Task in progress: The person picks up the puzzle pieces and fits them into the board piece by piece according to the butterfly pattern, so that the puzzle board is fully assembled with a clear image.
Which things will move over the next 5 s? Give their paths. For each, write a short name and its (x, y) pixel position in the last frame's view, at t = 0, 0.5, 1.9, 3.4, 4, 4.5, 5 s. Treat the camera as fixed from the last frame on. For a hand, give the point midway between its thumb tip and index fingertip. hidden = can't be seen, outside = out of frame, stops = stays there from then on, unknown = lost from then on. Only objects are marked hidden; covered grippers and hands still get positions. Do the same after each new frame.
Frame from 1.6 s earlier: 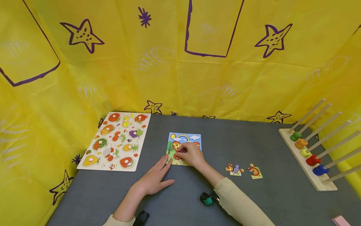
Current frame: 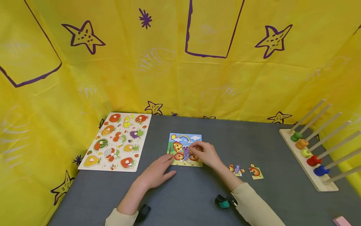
puzzle piece with purple butterfly body: (237, 170) (234, 172) (196, 158) (185, 158) stops
right hand: (188, 151) (223, 165) (201, 157) (184, 155) (184, 155) (184, 154) (184, 158)

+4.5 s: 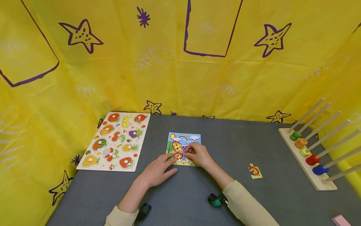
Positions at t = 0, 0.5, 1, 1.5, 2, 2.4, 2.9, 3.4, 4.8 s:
corner puzzle piece with red-orange wing: (255, 171) (255, 171) (255, 171) (255, 171) (255, 171) (255, 170) (230, 164) (200, 159) (195, 158)
left hand: (175, 166) (176, 166) (181, 168) (182, 167) (182, 167) (181, 168) (182, 168) (183, 169) (185, 170)
right hand: (183, 154) (183, 158) (190, 160) (233, 165) (254, 173) (253, 172) (232, 163) (202, 157) (195, 156)

